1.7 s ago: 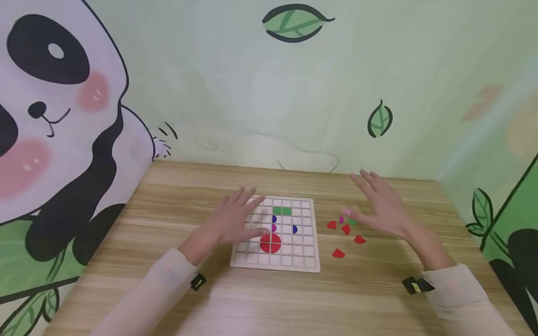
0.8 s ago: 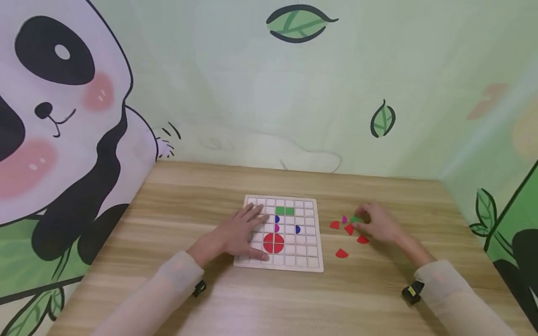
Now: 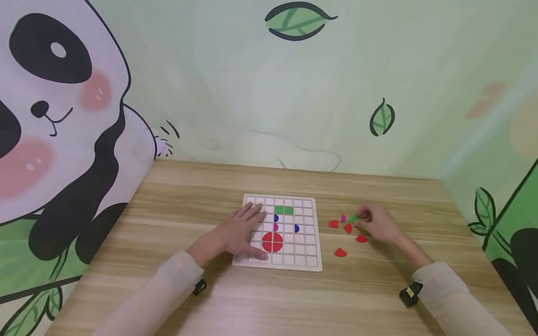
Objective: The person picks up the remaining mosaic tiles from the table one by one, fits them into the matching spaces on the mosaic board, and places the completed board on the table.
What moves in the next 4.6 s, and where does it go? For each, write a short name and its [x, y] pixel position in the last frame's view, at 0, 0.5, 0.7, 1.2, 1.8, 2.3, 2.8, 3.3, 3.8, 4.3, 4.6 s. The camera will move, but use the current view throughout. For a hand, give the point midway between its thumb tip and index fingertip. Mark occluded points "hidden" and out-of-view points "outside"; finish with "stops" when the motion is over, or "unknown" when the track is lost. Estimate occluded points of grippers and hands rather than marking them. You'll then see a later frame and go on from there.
green square tile: [353, 219] [350, 215] [335, 207] [304, 207] [298, 211] stops
right hand: [345, 215] [342, 210] [328, 205] [300, 203] [295, 205] [296, 202] [327, 205] [334, 214] [335, 215] [328, 212] [326, 215]

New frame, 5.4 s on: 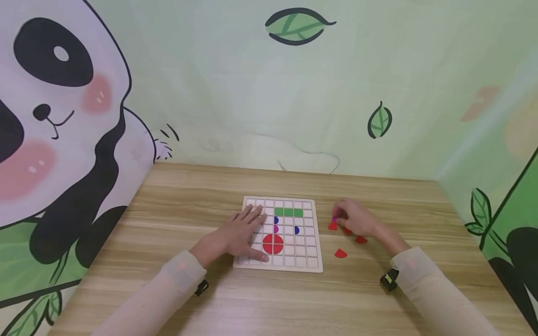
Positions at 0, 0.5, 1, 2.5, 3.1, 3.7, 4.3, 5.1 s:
magenta semicircle tile: [335, 220] [319, 218] [302, 219] [297, 221] stops
red quarter-circle tile: [333, 227] [333, 227] [333, 227] [333, 227] [333, 226] [329, 231] [329, 230] [297, 234]
right hand: [327, 216] [314, 213] [297, 214] [313, 211] [326, 222] [325, 223] [322, 226] [291, 227]

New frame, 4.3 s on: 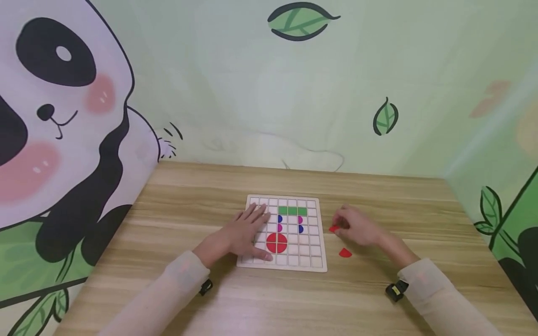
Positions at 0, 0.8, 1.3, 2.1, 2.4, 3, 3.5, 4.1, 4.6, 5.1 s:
red quarter-circle tile: [334, 229] [300, 233] [293, 240] stops
red quarter-circle tile: hidden [353, 228] [353, 228] [353, 228] [353, 228] [352, 228] [353, 227] [355, 224] [342, 222] [318, 227]
right hand: [326, 225] [295, 226] [288, 232] [297, 223] [326, 213] [343, 223] [343, 225] [345, 220] [332, 216] [311, 219]

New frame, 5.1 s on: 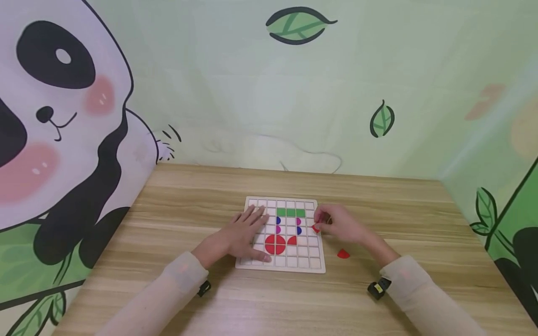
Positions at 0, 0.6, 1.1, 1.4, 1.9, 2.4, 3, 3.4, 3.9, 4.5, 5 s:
red quarter-circle tile: [316, 229] [300, 240] stops
red quarter-circle tile: [343, 254] [343, 254] [343, 254] [343, 254] [343, 254] [343, 254] [330, 249] [296, 247] stops
right hand: [309, 221] [293, 232] [296, 234] [297, 234] [322, 229] [336, 247] [324, 242] [293, 239] [288, 241] [285, 243] [315, 226]

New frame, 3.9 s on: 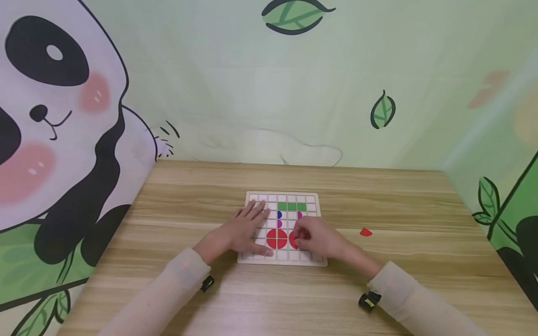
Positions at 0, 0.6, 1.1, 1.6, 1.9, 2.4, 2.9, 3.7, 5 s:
red quarter-circle tile: [366, 232] [366, 232] [366, 232] [366, 232] [364, 233] [366, 232] [364, 234] [368, 238] [335, 237]
right hand: [289, 236] [287, 238] [316, 220] [348, 221] [353, 228] [354, 228] [354, 228] [356, 232] [327, 229]

